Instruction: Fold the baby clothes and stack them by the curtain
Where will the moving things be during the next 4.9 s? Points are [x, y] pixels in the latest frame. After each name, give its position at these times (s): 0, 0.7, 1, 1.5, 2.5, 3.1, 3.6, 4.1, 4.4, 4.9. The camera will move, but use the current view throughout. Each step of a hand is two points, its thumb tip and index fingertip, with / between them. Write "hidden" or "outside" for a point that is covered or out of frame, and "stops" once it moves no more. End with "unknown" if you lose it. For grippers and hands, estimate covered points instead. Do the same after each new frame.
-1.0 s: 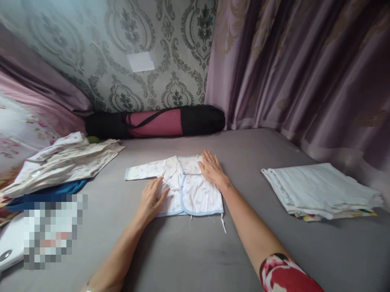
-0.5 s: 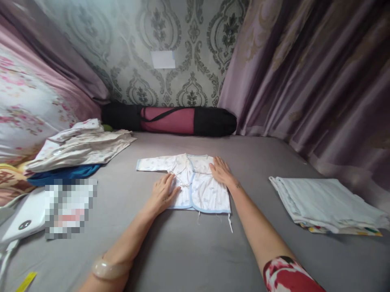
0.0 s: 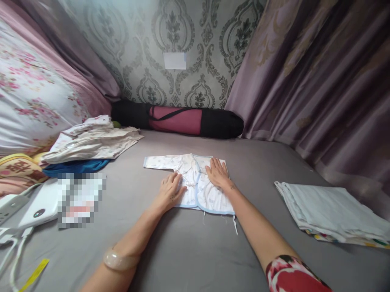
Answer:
left hand: [185, 187]/[182, 176] [183, 184]/[182, 177] [161, 168]/[158, 165] [152, 157]/[147, 160] [160, 139]/[159, 143] [193, 144]/[191, 148] [184, 157]/[186, 156] [180, 181]/[183, 172] stops
right hand: [207, 167]/[212, 159] [192, 172]/[195, 163] [193, 168]/[194, 162] [179, 163]/[182, 156] [174, 166]/[177, 154] [212, 166]/[209, 161] [211, 165]/[211, 159] [210, 168]/[206, 170] [208, 164]/[207, 162] [193, 170]/[195, 162]

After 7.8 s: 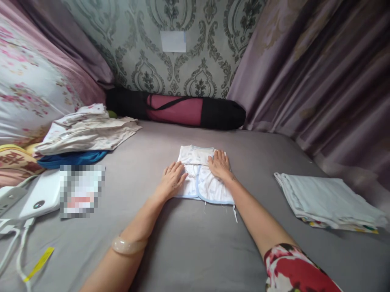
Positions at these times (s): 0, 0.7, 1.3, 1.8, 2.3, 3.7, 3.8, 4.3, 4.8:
white baby shirt with blue trim: [202, 174] [202, 174] [202, 174] [202, 174] [202, 174] [202, 175] [203, 175] [203, 173] [205, 161]
left hand: [185, 174]/[184, 166] [199, 156]/[194, 148] [196, 162]/[193, 153] [197, 185]/[196, 171] [193, 200]/[194, 182] [169, 194]/[174, 190] [169, 193]/[175, 189] [172, 183]/[177, 182] [180, 158]/[183, 157]
right hand: [210, 157]/[216, 152] [206, 161]/[202, 154] [204, 168]/[200, 158] [206, 190]/[201, 176] [219, 199]/[210, 190] [236, 204]/[228, 201] [237, 202]/[228, 199] [238, 195]/[229, 194] [235, 166]/[231, 162]

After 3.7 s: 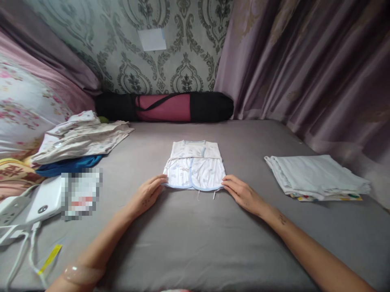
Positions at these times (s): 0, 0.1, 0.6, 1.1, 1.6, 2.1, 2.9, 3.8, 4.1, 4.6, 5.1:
white baby shirt with blue trim: [194, 166] [195, 166] [195, 164] [195, 152] [196, 151] [197, 151] [198, 151] [193, 149] stops
left hand: [163, 187]/[169, 183] [163, 185]/[169, 181] [165, 176]/[170, 175] [170, 153]/[174, 151] [174, 144]/[176, 145] [173, 142]/[174, 145] [173, 144]/[171, 141] [175, 155]/[174, 150] [173, 154]/[173, 150] [169, 153]/[170, 148] [166, 148]/[167, 146]
right hand: [227, 188]/[219, 186] [227, 186]/[219, 184] [228, 180]/[220, 180] [223, 154]/[220, 150] [219, 145]/[217, 142] [220, 144]/[219, 143] [221, 140]/[220, 141] [185, 151]/[185, 144] [183, 150]/[184, 145] [172, 149]/[173, 143] [172, 144]/[173, 139]

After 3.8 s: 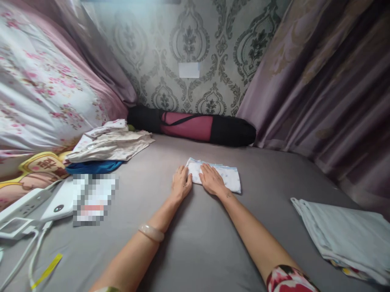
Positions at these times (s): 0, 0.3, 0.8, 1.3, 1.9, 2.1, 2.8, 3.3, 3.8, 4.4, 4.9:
left hand: [190, 174]/[189, 169] [188, 173]/[188, 168] [184, 171]/[185, 166] [182, 166]/[183, 163] [206, 172]/[204, 165] [205, 172]/[204, 165] [198, 172]/[196, 164] [193, 168]/[193, 162] [191, 167]/[193, 164] [189, 164]/[192, 164] [186, 160]/[190, 164]
right hand: [200, 173]/[201, 165] [199, 172]/[199, 165] [188, 168]/[189, 161] [188, 163]/[189, 157] [207, 174]/[206, 166] [210, 174]/[209, 166] [222, 175]/[223, 167] [223, 175]/[225, 167] [218, 174]/[218, 167] [202, 171]/[201, 164] [189, 167]/[189, 159]

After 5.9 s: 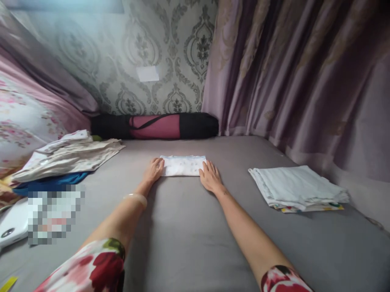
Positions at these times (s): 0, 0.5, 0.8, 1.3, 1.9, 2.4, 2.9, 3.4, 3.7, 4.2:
left hand: [163, 161]/[165, 160] [163, 161]/[162, 160] [164, 162]/[162, 160] [165, 165]/[165, 162] [164, 165]/[163, 161] [164, 164]/[164, 160] [161, 162]/[164, 160] [160, 159]/[165, 163] [162, 161]/[164, 161] [180, 164]/[180, 159]
right hand: [201, 169]/[204, 162] [201, 169]/[205, 162] [200, 170]/[204, 162] [200, 170]/[204, 163] [203, 170]/[205, 163] [192, 165]/[194, 158] [179, 165]/[179, 159] [163, 166]/[163, 159] [170, 161]/[170, 156] [185, 164]/[185, 159]

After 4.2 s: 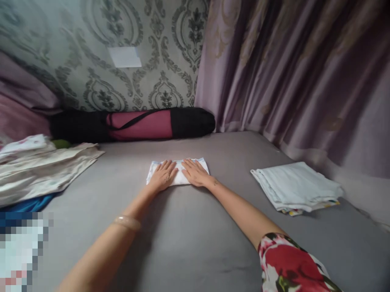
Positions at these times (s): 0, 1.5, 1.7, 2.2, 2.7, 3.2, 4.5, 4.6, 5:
white baby shirt with blue trim: [178, 172] [184, 194] [187, 214] [186, 228] [185, 221] stops
left hand: [176, 170]/[176, 163] [155, 195]/[156, 189] [152, 227]/[155, 220] [154, 243]/[165, 232] [180, 220]/[176, 200] [178, 222]/[171, 200] [139, 208]/[149, 196] [138, 208]/[148, 196] [142, 208]/[149, 196]
right hand: [183, 171]/[182, 163] [221, 192]/[215, 190] [227, 217]/[217, 219] [219, 228]/[205, 223] [183, 225]/[177, 204] [194, 220]/[191, 199] [162, 221]/[159, 203] [152, 224]/[152, 203] [153, 218]/[152, 199]

